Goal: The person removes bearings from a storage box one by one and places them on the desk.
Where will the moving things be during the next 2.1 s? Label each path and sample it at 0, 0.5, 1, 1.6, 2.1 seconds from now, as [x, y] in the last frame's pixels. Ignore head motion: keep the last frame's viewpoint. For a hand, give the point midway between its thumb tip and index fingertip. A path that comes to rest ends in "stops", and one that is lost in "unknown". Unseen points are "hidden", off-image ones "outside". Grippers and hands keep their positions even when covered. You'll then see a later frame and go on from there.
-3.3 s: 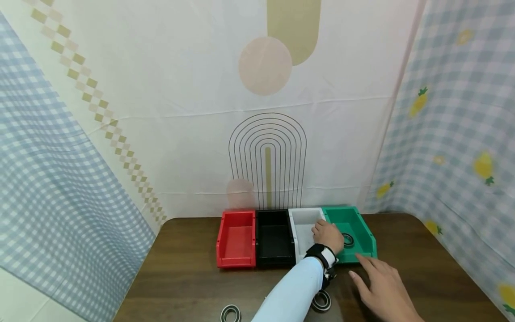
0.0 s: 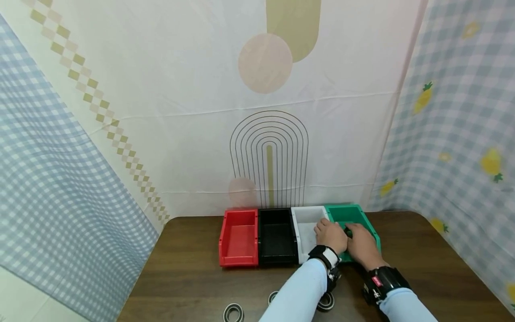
steel ball bearing with black seal: [348, 233] [359, 246] [365, 281] [368, 293] hidden
right hand: [347, 229] [356, 242] [360, 278] [362, 292] unknown

